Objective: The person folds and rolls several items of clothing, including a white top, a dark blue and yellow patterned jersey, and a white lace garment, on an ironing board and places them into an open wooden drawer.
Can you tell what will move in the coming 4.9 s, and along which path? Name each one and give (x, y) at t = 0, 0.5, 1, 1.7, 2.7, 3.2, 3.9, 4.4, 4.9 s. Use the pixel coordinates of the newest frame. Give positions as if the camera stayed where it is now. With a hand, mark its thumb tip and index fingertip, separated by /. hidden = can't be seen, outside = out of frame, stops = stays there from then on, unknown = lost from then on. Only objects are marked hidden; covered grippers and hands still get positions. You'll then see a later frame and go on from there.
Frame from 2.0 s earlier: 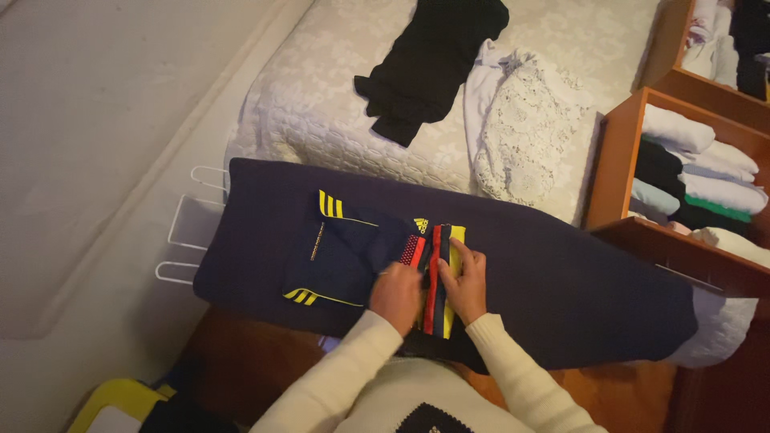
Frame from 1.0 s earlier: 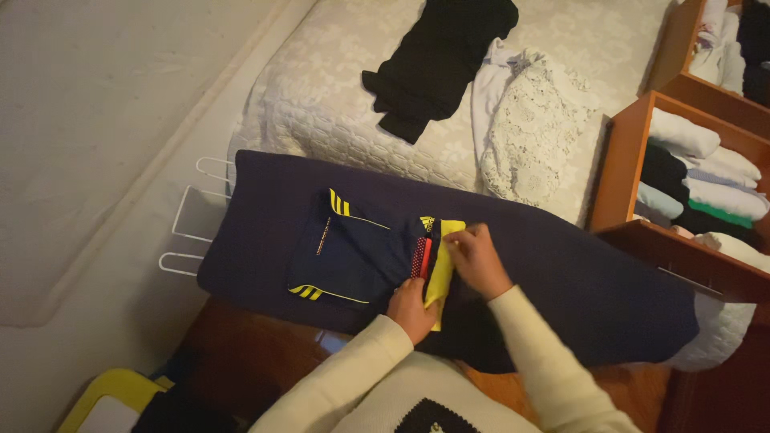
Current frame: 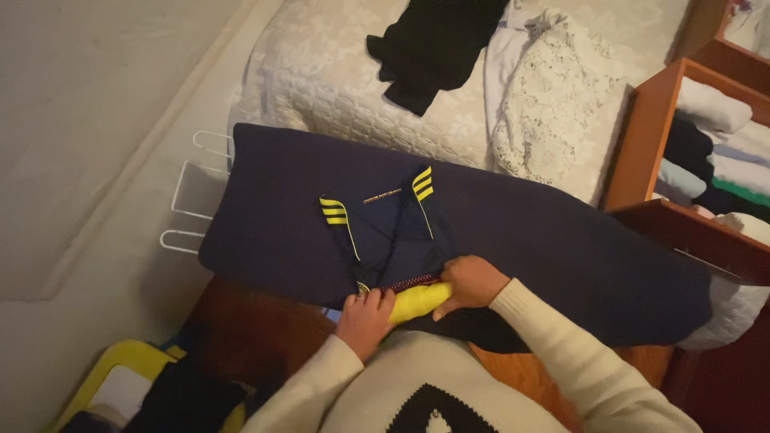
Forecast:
navy and yellow jersey: (395, 255) (390, 253) (388, 247) (389, 244) (390, 226) (389, 227) (389, 223) (377, 220) (456, 256)
left hand: (400, 327)/(394, 291) (395, 319)/(380, 298) (406, 299)/(400, 264) (401, 294)/(395, 256) (395, 264)/(384, 236) (379, 257)/(376, 225) (382, 242)/(364, 204) (402, 237)/(381, 233) (489, 273)/(464, 248)
right hand: (434, 316)/(447, 290) (427, 308)/(414, 281) (424, 293)/(412, 266) (419, 280)/(410, 255) (399, 257)/(388, 230) (396, 234)/(386, 220) (406, 246)/(398, 213) (403, 240)/(407, 230) (475, 301)/(478, 281)

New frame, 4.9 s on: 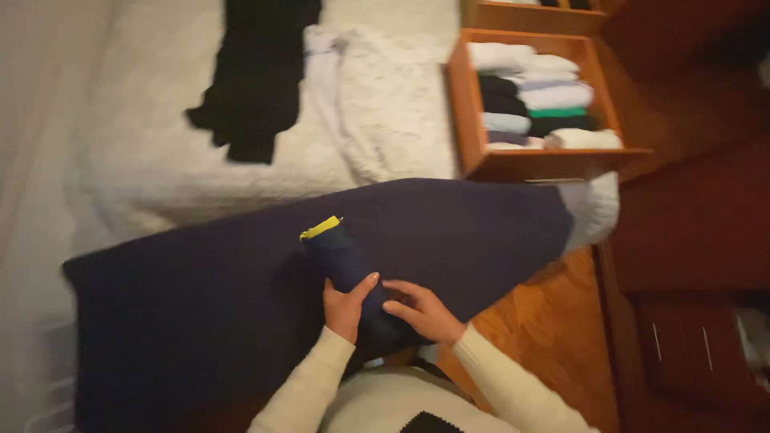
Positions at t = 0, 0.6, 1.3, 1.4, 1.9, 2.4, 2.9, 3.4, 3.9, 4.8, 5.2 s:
navy and yellow jersey: (349, 277) (488, 234) (515, 114) (531, 92) (526, 137) (518, 152) (508, 162) (521, 151) (533, 143) stops
white lace top: (387, 102) (387, 102) (387, 102) (387, 102) (387, 102) (387, 102) (387, 102) (387, 102) (387, 102) (403, 77) (517, 202)
left hand: (384, 277)/(356, 265) (520, 258)/(492, 236) (548, 135)/(521, 115) (560, 116)/(530, 91) (521, 151)/(521, 131) (495, 176)/(497, 165) (512, 172)/(493, 150) (523, 160)/(492, 133) (484, 131)/(479, 137) (358, 105)/(360, 91) (496, 212)/(471, 196)
right hand: (385, 307)/(382, 287) (592, 323)/(594, 317) (621, 262)/(624, 259) (628, 237)/(630, 234) (635, 157)/(635, 151) (572, 142)/(560, 119) (532, 161)/(523, 154) (549, 156)/(536, 136) (598, 145)/(596, 147) (595, 144)/(605, 151) (596, 139)/(601, 148)

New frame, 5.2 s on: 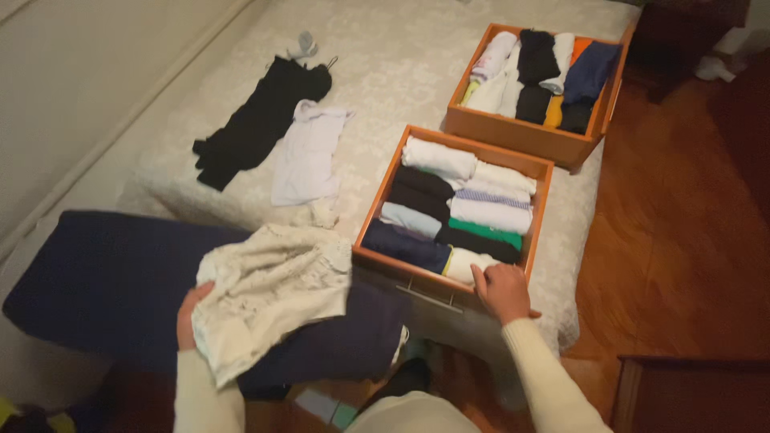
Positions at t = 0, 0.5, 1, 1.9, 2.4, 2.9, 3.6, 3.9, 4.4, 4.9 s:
white lace top: (274, 289) (185, 281) (253, 308) (261, 290) (222, 286) (242, 315) (192, 277) (212, 294) (232, 295) (213, 301)
left hand: (189, 281)/(196, 262) (146, 311)/(115, 296) (209, 386)/(196, 393) (193, 234)/(191, 228) (88, 290)/(108, 270) (156, 259)/(160, 252) (106, 198)/(104, 192) (123, 276)/(123, 273) (98, 372)/(99, 325) (59, 372)/(75, 345)
right hand: (472, 270)/(488, 283) (478, 268)/(495, 286) (327, 358)/(330, 356) (332, 337)/(335, 320) (350, 340)/(364, 319) (331, 320)/(358, 312) (323, 237)/(335, 236) (292, 299)/(305, 292) (293, 373)/(305, 355) (302, 393)/(281, 367)

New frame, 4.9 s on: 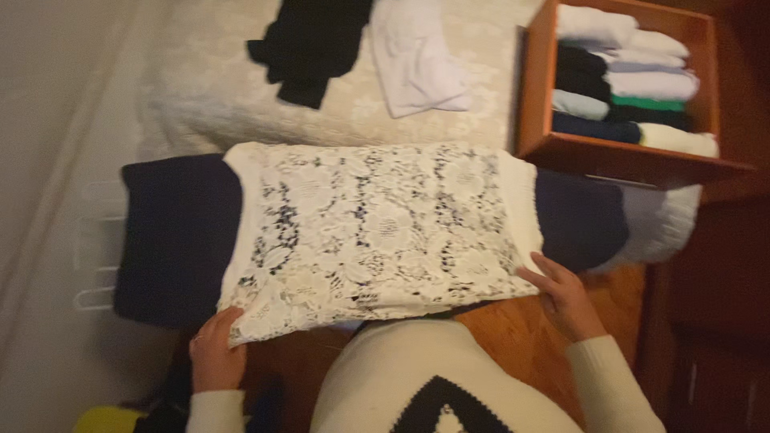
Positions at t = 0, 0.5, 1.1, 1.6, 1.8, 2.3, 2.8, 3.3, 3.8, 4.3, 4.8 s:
white lace top: (379, 231) (379, 236) (388, 243) (387, 199) (385, 195) (373, 133) (384, 223) (375, 225) (377, 224) (382, 219) (394, 218)
left hand: (238, 345)/(244, 313) (252, 342)/(239, 308) (236, 323)/(246, 306) (242, 229)/(236, 227) (245, 232)/(243, 223) (114, 150)/(114, 129) (221, 298)/(221, 293) (241, 292)/(213, 274) (275, 205)/(266, 216) (347, 255)/(299, 228) (278, 260)/(247, 255)
right hand: (549, 290)/(522, 273) (522, 294)/(550, 260) (560, 270)/(573, 273) (518, 210)/(525, 195) (540, 193)/(539, 185) (633, 126)/(641, 114) (546, 262)/(548, 254) (534, 244)/(553, 236) (532, 220)/(543, 214) (464, 250)/(477, 221) (471, 243)/(513, 214)

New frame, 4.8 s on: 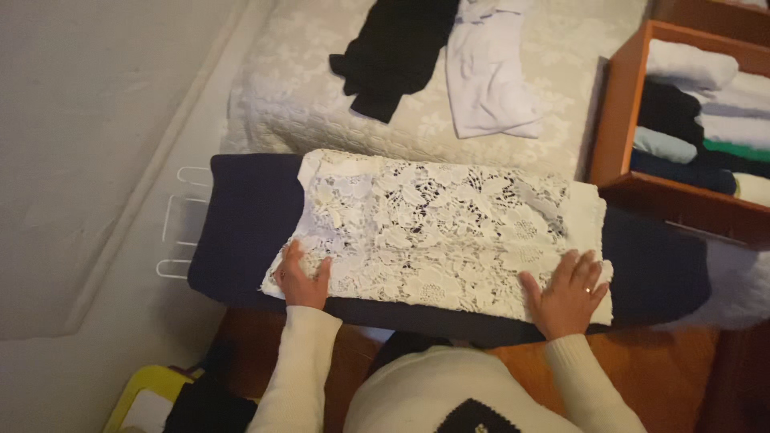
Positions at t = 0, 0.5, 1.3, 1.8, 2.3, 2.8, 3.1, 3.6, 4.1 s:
white lace top: (445, 237) (439, 236) (419, 234) (430, 240) (429, 238) (436, 240) (433, 236) stops
left hand: (329, 261)/(302, 251) (311, 246)/(292, 238) (313, 263)/(290, 243) (302, 263)/(303, 257) (300, 285)/(304, 283) (288, 287)/(281, 282) (270, 287)/(274, 279) (364, 303)/(346, 256) (332, 296)/(314, 248)
right hand: (524, 275)/(573, 251) (387, 201)/(405, 186) (458, 223)/(452, 218) (415, 259)/(437, 249) (442, 280)/(451, 278) (384, 225)/(401, 220) (388, 210)/(404, 222) (370, 268)/(377, 236) (442, 274)/(463, 236)

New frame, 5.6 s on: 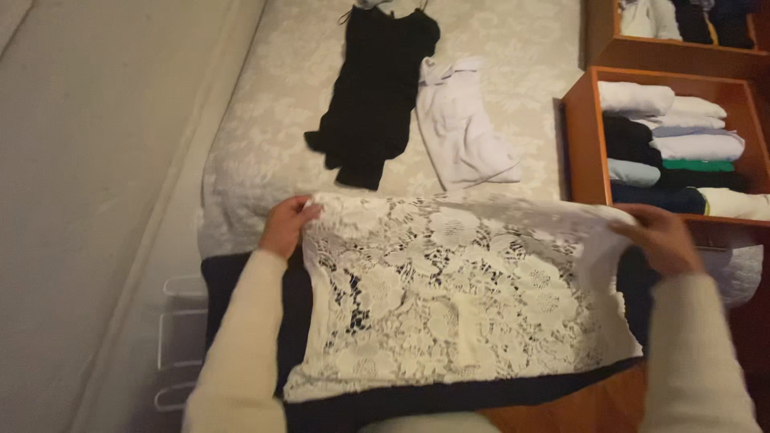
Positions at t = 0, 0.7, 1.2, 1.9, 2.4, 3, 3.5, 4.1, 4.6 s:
white lace top: (463, 298) (452, 317) (450, 317) (436, 322) (439, 317) (453, 319) (461, 329) (455, 324) (442, 324)
left hand: (318, 211)/(318, 206) (356, 289)/(349, 272) (280, 340)/(290, 332) (278, 269)/(284, 290) (306, 271)/(278, 269) (347, 351)/(324, 337) (365, 381)/(365, 369) (351, 366)/(365, 362) (327, 357)/(340, 343)
right hand: (610, 227)/(611, 212) (590, 323)/(589, 304) (620, 336)/(614, 325) (585, 266)/(597, 268) (595, 262)/(602, 266) (524, 275)/(551, 263) (371, 405)/(371, 370) (372, 396)/(374, 358) (505, 349)/(523, 319)

